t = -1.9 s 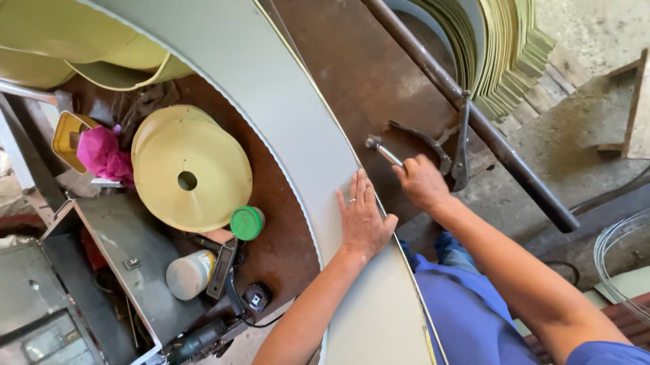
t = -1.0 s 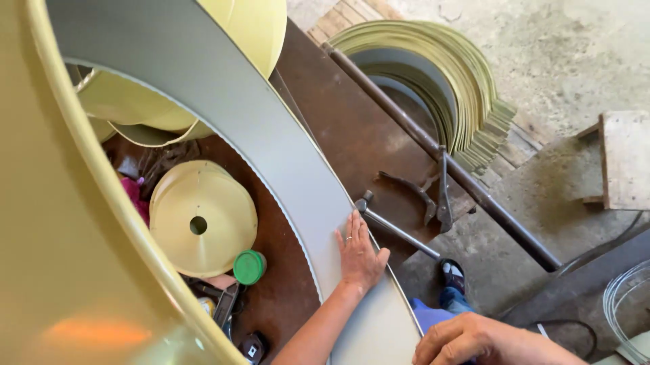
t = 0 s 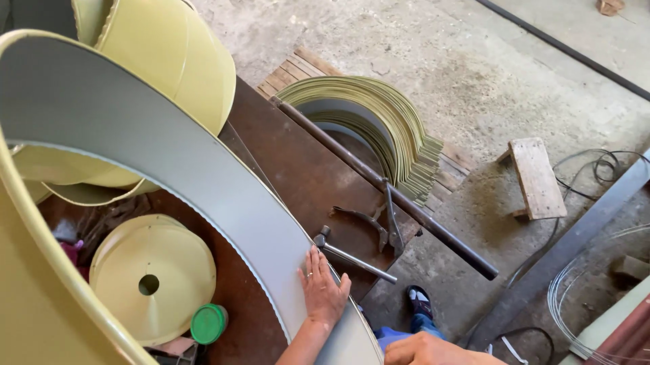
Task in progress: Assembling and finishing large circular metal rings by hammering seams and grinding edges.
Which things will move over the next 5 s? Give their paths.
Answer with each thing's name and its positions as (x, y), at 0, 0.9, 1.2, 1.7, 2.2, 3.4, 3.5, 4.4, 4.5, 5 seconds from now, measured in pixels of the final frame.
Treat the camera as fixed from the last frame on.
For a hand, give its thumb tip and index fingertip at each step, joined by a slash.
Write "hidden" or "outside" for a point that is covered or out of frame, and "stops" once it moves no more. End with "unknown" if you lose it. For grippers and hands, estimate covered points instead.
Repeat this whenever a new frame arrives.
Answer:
steel ball-peen hammer: (351, 260) (351, 260) (360, 240) (352, 226) (353, 212) (356, 220) (383, 204) (348, 222) (355, 216) (391, 197)
large yellow and grey sheet-metal ring: (234, 203) (276, 210) (275, 216) (274, 212) (269, 208) (272, 210) (274, 213) (276, 210) (275, 210) (268, 215)
left hand: (348, 277)/(325, 256) (417, 329)/(407, 332) (413, 322)/(378, 329) (418, 328)/(386, 334) (417, 319)/(384, 327) (421, 323)/(389, 334) (420, 321)/(391, 331) (417, 320)/(384, 329) (416, 320)/(385, 330) (413, 308)/(383, 322)
right hand: outside (371, 269)/(373, 266) (363, 251)/(369, 240) (360, 221)/(365, 242) (349, 222)/(364, 235) (357, 224)/(370, 237) (371, 216)/(378, 235) (348, 230)/(364, 238) (350, 226)/(365, 236) (385, 201)/(386, 220)

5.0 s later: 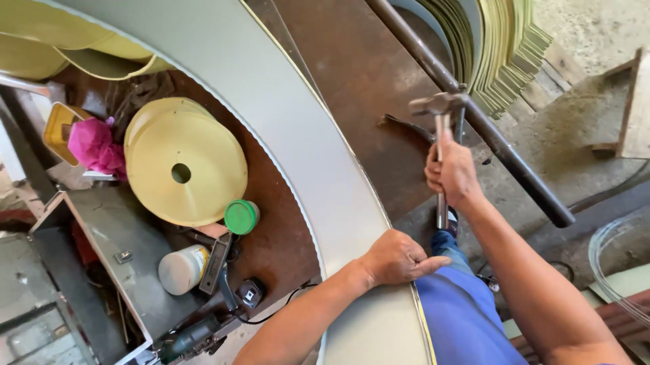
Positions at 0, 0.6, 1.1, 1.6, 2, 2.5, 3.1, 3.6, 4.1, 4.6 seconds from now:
steel ball-peen hammer: (443, 137) (391, 154) (387, 153) (394, 158) (389, 167) (383, 167) (425, 149) (386, 175) (402, 159) (406, 166)
left hand: (447, 264)/(408, 269) (447, 270)/(412, 275) (432, 251)/(410, 247) (397, 227)/(371, 189) (394, 226)/(371, 189) (393, 224)/(370, 189) (392, 224)/(369, 189) (391, 222)/(369, 187) (392, 221)/(368, 187) (390, 232)/(365, 194)
right hand: (434, 140)/(429, 162) (371, 170)/(395, 174) (368, 177)/(387, 173) (381, 171)/(395, 179) (386, 175)/(395, 184) (380, 172)/(395, 179) (403, 161)/(411, 179) (390, 176)/(400, 185) (389, 169)/(399, 178) (398, 177)/(409, 185)

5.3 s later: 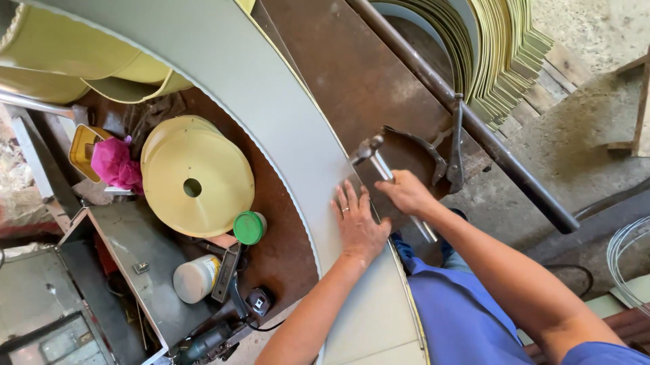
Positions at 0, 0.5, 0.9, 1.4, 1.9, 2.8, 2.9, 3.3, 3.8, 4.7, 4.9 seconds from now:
steel ball-peen hammer: (384, 171) (400, 156) (400, 150) (416, 166) (397, 162) (383, 152) (379, 154) (367, 169) (389, 167) (373, 163) (396, 146)
left hand: (387, 221)/(361, 186) (388, 220)/(361, 185) (387, 213)/(365, 184) (440, 267)/(391, 259) (433, 239)/(407, 244) (431, 239)/(407, 248) (432, 240)/(410, 248) (431, 243)/(410, 250) (429, 240)/(404, 247) stops
right hand: (381, 179)/(387, 186) (382, 169)/(392, 178) (391, 159)/(400, 170) (408, 177)/(420, 185) (387, 174)/(398, 185) (380, 162)/(391, 166) (382, 164)/(391, 167) (377, 171)/(386, 173) (384, 182)/(396, 190) (381, 166)/(389, 170) (389, 160)/(398, 169)

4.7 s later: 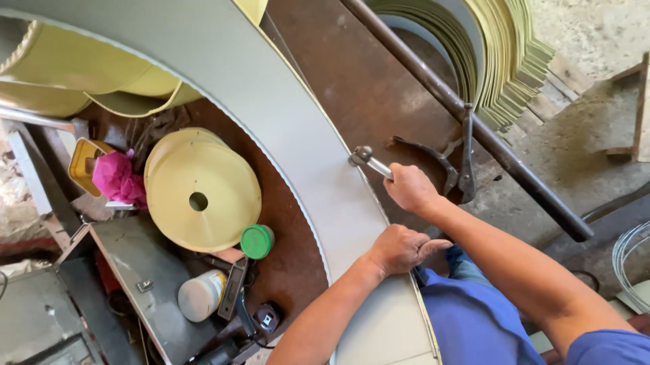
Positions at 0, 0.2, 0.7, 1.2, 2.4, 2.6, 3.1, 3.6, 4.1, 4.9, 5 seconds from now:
steel ball-peen hammer: (380, 167) (402, 149) (408, 159) (387, 156) (414, 184) (417, 168) (386, 186) (398, 177) (403, 172) (378, 185) (379, 190)
large yellow and grey sheet-metal ring: (303, 152) (304, 150) (305, 154) (311, 149) (303, 156) (306, 160) (303, 159) (311, 158) (333, 180) (235, 233) (241, 232)
left hand: (445, 247)/(418, 254) (443, 245)/(415, 252) (437, 241)/(416, 248) (423, 223)/(389, 201) (382, 209)/(365, 187) (384, 211)/(367, 188) (386, 211)/(367, 188) (389, 215)/(370, 192) outside (207, 335)/(214, 319) (205, 333)/(210, 317)
right hand: (388, 170)/(397, 174) (396, 163)/(406, 173) (388, 175)/(405, 183) (370, 178)/(385, 176) (411, 189)/(423, 201) (418, 163)/(418, 194) (391, 176)/(400, 205) (377, 192)/(394, 201) (384, 195)/(399, 195) (353, 207)/(371, 208) (354, 211)/(371, 212)

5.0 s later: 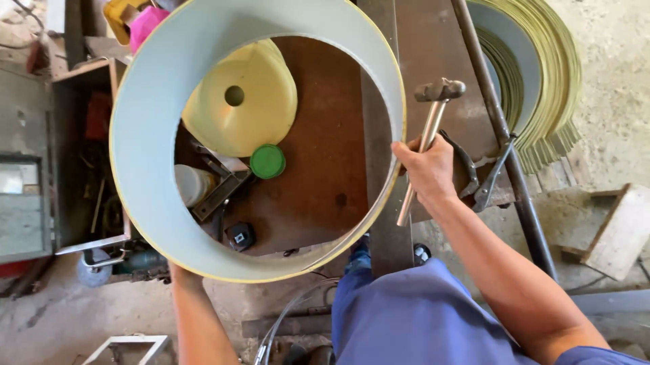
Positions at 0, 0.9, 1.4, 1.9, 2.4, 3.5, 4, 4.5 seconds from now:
steel ball-peen hammer: (430, 129) (445, 125) (412, 116) (414, 115) (426, 109) (441, 123) (419, 147) (410, 161)
large yellow and grey sheet-metal ring: (257, 137) (257, 138) (248, 133) (244, 130) (245, 132) (238, 134) stops
left hand: (165, 238)/(175, 225) (394, 141)/(382, 159) (391, 140)/(380, 161) (391, 142)/(381, 161) (390, 140)/(381, 160) (379, 178)/(364, 196) (375, 175)/(363, 195) (375, 173)/(363, 193)
right hand: (395, 143)/(411, 149) (436, 142)/(452, 152) (417, 128)/(441, 133) (421, 127)/(445, 136) (421, 128)/(448, 136) (427, 144)/(451, 154) (411, 163)/(436, 168) (410, 175)/(432, 179)

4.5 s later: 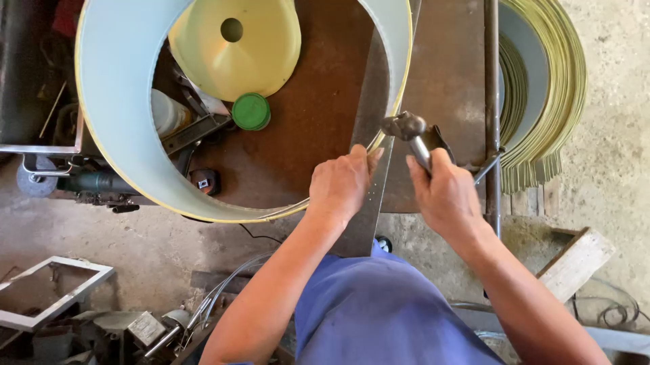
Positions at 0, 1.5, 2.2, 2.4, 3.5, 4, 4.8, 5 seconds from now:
steel ball-peen hammer: (417, 148) (413, 162) (389, 160) (391, 161) (385, 171) (471, 97) (451, 33) (436, 37)
large yellow and grey sheet-metal ring: (243, 67) (242, 73) (243, 82) (238, 83) (249, 80) (252, 47) (252, 38) (248, 34)
left hand: (379, 151)/(359, 169) (369, 161)/(341, 173) (330, 171)/(303, 179) (329, 172)/(303, 179) (308, 185)/(280, 192) (403, 123)/(370, 119) (409, 81)/(392, 109) (412, 78)/(393, 110)
right hand: (413, 162)/(433, 171) (395, 171)/(410, 168) (383, 166)/(402, 168) (380, 170)/(399, 174) (375, 182)/(396, 184) (452, 111)/(464, 126) (444, 46)/(454, 67) (437, 50)/(448, 67)

